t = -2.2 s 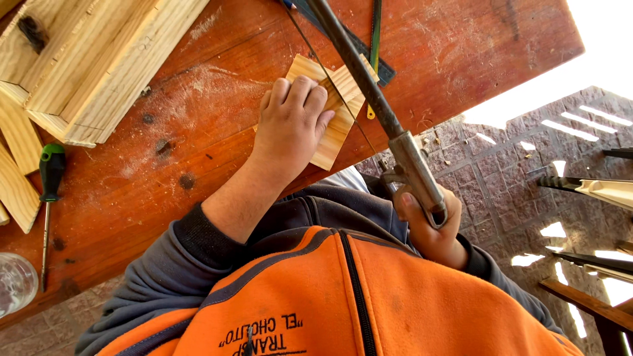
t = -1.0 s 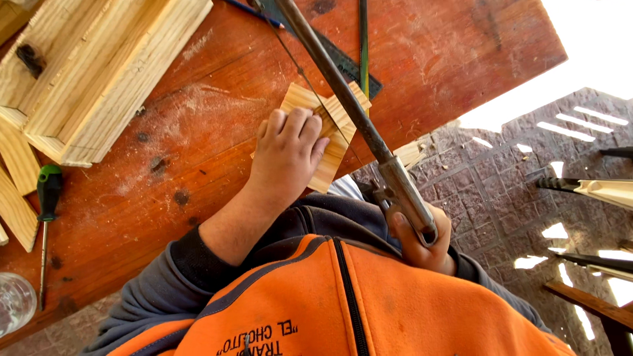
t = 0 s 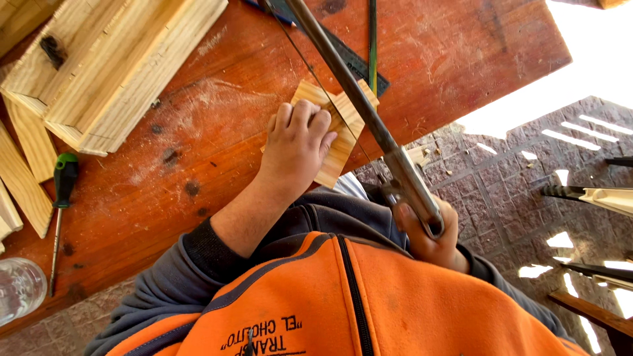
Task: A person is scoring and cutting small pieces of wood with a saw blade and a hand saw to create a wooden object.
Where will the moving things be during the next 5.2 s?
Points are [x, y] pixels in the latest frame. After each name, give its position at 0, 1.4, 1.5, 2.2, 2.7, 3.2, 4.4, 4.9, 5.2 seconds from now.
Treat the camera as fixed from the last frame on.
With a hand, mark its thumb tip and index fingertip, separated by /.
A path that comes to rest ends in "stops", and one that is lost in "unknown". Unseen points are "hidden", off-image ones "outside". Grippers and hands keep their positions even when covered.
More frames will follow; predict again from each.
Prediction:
metal-framed hacksaw: [367, 112] [378, 113] [364, 97] [358, 89] [366, 110] [360, 96] [368, 109] [373, 113] [363, 105]
right hand: [397, 202]/[399, 224] [398, 201]/[398, 226] [394, 191]/[392, 214] [393, 184]/[393, 210] [398, 197]/[398, 217] [395, 188]/[396, 214] [397, 206]/[397, 227] [403, 204]/[402, 226] [400, 194]/[398, 218]

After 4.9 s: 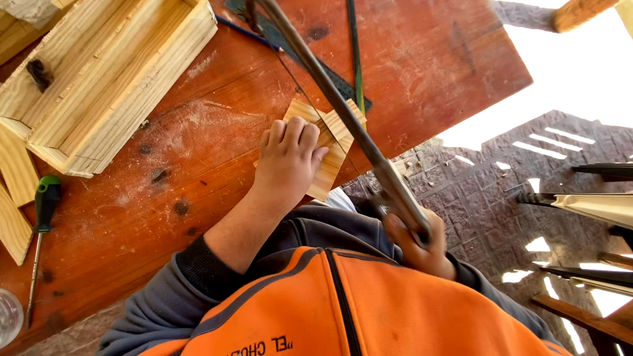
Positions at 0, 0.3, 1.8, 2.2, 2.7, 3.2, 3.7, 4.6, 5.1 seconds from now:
metal-framed hacksaw: [358, 132] [349, 124] [374, 121] [353, 126] [362, 123] [387, 101] [424, 46] [414, 58] [414, 58]
loose green and yellow saw blade: [355, 59] [355, 59] [355, 59] [355, 59] [355, 59] [355, 59] [355, 59] [346, 57] [311, 89]
thin narrow wooden strip: [319, 133] [319, 133] [309, 137] [299, 133] [302, 136] [308, 145] [310, 147] [295, 143] [299, 136]
left hand: [328, 151]/[311, 140] [328, 152]/[312, 137] [307, 136]/[302, 139] [300, 140]/[302, 126] [309, 141]/[302, 138] [307, 134]/[295, 143] [311, 152]/[310, 127] [293, 163]/[296, 130] [307, 158]/[291, 127]
right hand: [390, 217]/[390, 238] [387, 207]/[386, 230] [405, 227]/[410, 233] [400, 229]/[405, 234] [394, 230]/[396, 242] [410, 186]/[422, 195] [420, 128]/[448, 134] [368, 144]/[369, 95] [369, 169]/[363, 131]

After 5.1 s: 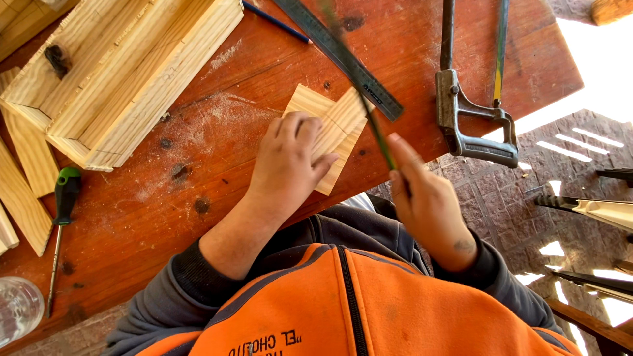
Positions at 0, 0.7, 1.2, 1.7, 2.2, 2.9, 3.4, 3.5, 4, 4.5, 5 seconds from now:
loose green and yellow saw blade: [360, 94] [327, 110] [325, 111] [325, 109] [329, 112] [325, 107] [336, 122] [327, 109] [330, 118] [341, 132] [333, 120]
left hand: [333, 157]/[319, 125] [338, 156]/[327, 125] [337, 157]/[327, 129] stops
right hand: [400, 174]/[397, 133] [377, 186]/[358, 154] [377, 188]/[358, 157] [374, 184]/[355, 153] [374, 185]/[358, 153] [370, 182]/[355, 150] [379, 192]/[362, 163] [372, 182]/[357, 152] [377, 189]/[360, 158] [383, 196]/[365, 165] [376, 188]/[363, 156]

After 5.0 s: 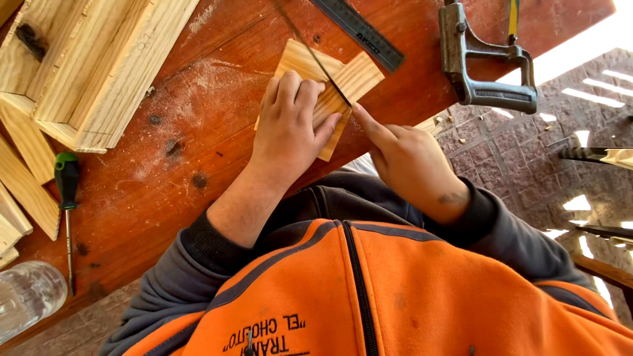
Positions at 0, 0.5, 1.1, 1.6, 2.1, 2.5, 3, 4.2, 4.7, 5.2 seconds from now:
loose green and yellow saw blade: [324, 70] [342, 77] [320, 18] [320, 18] [320, 18] [320, 18] [320, 18] [306, 52] [345, 50] [360, 42]
thin narrow wooden strip: [327, 97] [325, 88] [300, 116] [285, 128] [282, 123] [276, 121] [288, 117] [315, 95] [322, 92] [327, 86]
left hand: [336, 113]/[320, 87] [333, 109]/[314, 78] [305, 125]/[299, 121] [297, 134]/[288, 131] [301, 127]/[290, 122] [296, 122]/[285, 118] [302, 118]/[290, 108] [330, 117]/[316, 89] [337, 112]/[324, 86] [341, 108]/[328, 81]
right hand: [378, 143]/[361, 108] [396, 151]/[377, 112] [335, 96]/[327, 59] [312, 129]/[310, 128] [307, 117]/[305, 92] [301, 112]/[304, 101] [334, 94]/[344, 48] [375, 140]/[353, 105] [367, 125]/[357, 91] [349, 125]/[366, 69]

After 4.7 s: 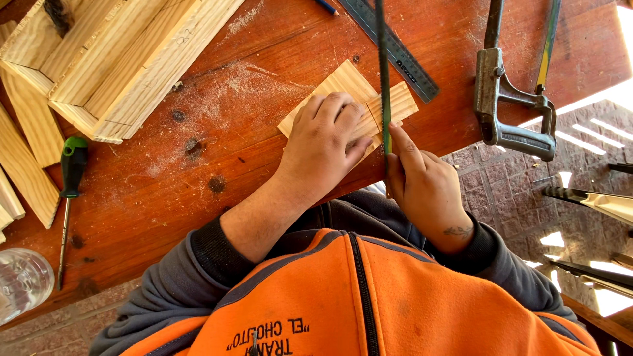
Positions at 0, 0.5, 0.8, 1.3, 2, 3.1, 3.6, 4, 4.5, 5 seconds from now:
loose green and yellow saw blade: [385, 84] [401, 80] [376, 87] [365, 86] [364, 87] [358, 75] [367, 97] [363, 87] stops
right hand: [394, 158]/[391, 125] [377, 155]/[403, 105] [394, 156]/[397, 111] [390, 160]/[386, 118] [395, 163]/[385, 123] [394, 166]/[383, 127] [402, 177]/[390, 135] [397, 170]/[385, 129] [398, 173]/[385, 135] [405, 179]/[392, 140]

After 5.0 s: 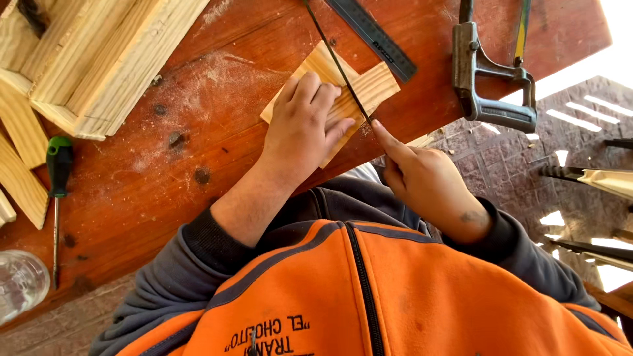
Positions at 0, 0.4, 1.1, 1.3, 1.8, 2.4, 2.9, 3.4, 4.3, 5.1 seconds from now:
loose green and yellow saw blade: [339, 67] [341, 73] [339, 77] [333, 61] [340, 61] [348, 78] [384, 24] [379, 20] stops
thin narrow wooden strip: [341, 107] [343, 101] [344, 102] [347, 102] [347, 100] [349, 103] [318, 106] [295, 119] [294, 118] [301, 116]
left hand: [349, 118]/[334, 93] [348, 130]/[334, 101] [351, 119]/[332, 87] [351, 120]/[338, 92] [357, 120]/[339, 91] [358, 118]/[340, 86] [321, 127]/[319, 88] [317, 120]/[305, 115] [313, 116]/[300, 114] [323, 121]/[309, 117]
right hand: [386, 158]/[370, 120] [377, 150]/[363, 110] [389, 159]/[374, 114] [382, 148]/[366, 106] [392, 159]/[376, 116] [401, 169]/[386, 122] [401, 67]/[396, 19] [329, 113]/[328, 106] [329, 107]/[329, 106] [333, 126]/[336, 112]

